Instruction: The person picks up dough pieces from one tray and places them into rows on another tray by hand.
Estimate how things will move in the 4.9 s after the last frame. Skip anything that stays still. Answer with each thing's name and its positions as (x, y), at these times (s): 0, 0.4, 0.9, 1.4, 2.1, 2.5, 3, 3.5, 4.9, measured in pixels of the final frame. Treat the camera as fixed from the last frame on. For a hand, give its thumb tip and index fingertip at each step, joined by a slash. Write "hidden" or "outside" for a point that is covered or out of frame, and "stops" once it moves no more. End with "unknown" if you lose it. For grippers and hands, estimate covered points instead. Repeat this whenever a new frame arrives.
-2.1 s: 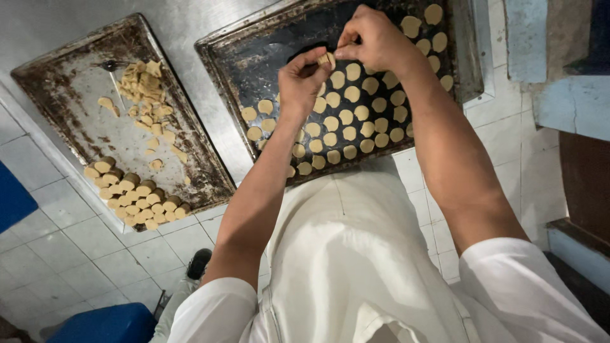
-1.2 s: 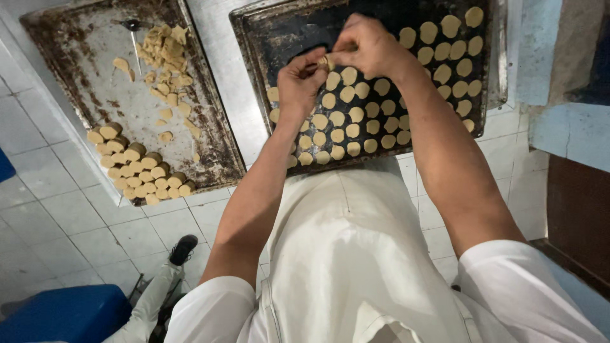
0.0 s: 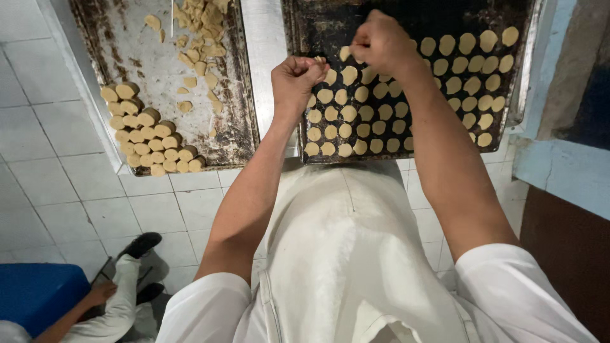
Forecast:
stack of dough slices: (319, 61) (317, 48) (345, 39) hidden hidden hidden hidden hidden hidden
stack of dough slices: (127, 91) (127, 91) (127, 91) (180, 74) (282, 42) (284, 40) (255, 40) (267, 28) (360, 1)
left hand: (319, 63)/(317, 63) (318, 56)/(315, 58) (327, 59)/(337, 46) (201, 54)/(184, 34) (314, 54)/(310, 29) (309, 59)/(302, 39) (282, 56)/(277, 38) (295, 45)/(293, 27) (335, 26)/(325, 26)
right hand: (343, 53)/(355, 47) (339, 41)/(348, 40) (357, 43)/(367, 37) (338, 68)/(332, 50) (324, 47)/(329, 45) (331, 46)/(342, 42) (290, 39)/(301, 37) (309, 34)/(322, 32) (348, 20)/(361, 17)

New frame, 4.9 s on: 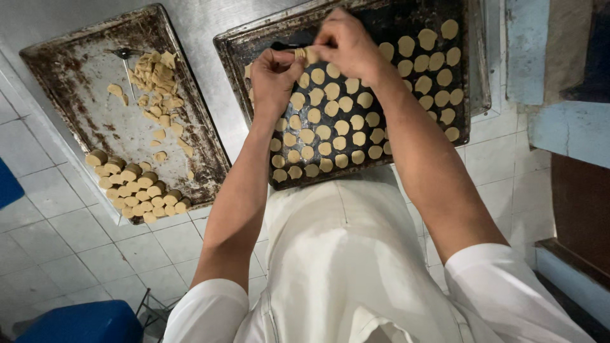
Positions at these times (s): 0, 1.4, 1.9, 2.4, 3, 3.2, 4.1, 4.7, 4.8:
stack of dough slices: (300, 55) (344, 35) hidden hidden hidden hidden hidden hidden hidden
stack of dough slices: (95, 158) (95, 158) hidden hidden (233, 94) (239, 86) (272, 65) (293, 45) (294, 43)
round dough slice: hidden hidden hidden hidden hidden (276, 67) (251, 66) (231, 65) (231, 65)
left hand: (303, 60)/(294, 61) (335, 40)/(338, 38) (299, 50)/(295, 41) (144, 137)/(141, 134) (277, 77)/(268, 56) (276, 75)/(266, 56) (284, 67)/(280, 49) (293, 56)/(288, 38) (292, 53)/(288, 35)
right hand: (314, 51)/(325, 45) (355, 27)/(367, 24) (418, 19)/(427, 19) (385, 33)/(392, 21) (282, 69)/(296, 71) (295, 55)/(307, 55) (293, 56)/(303, 49) (297, 49)/(304, 44) (309, 41)/(316, 38)

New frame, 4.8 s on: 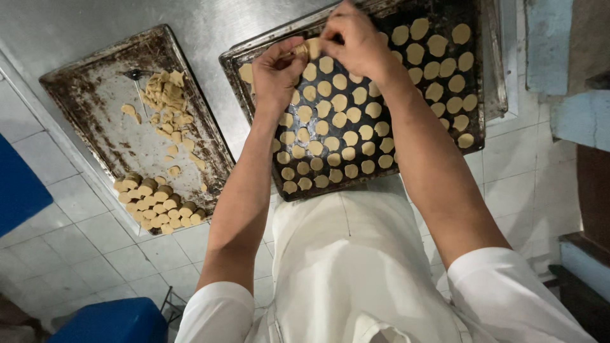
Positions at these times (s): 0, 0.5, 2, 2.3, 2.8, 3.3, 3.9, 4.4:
stack of dough slices: (301, 50) (317, 31) outside hidden hidden hidden hidden hidden
stack of dough slices: (121, 186) (121, 186) (121, 186) (140, 163) (168, 129) (193, 99) outside (467, 6)
left hand: (305, 57)/(301, 39) (315, 42)/(308, 43) outside (332, 42)/(334, 28) (152, 153)/(137, 161) (212, 81)/(203, 67) (419, 20)/outside (405, 42)/(402, 20)
right hand: (322, 44)/(329, 41) (332, 32)/(346, 27) outside outside (458, 57)/(462, 52) (509, 31)/(522, 24) (428, 20)/(429, 17) (414, 37)/(422, 30)

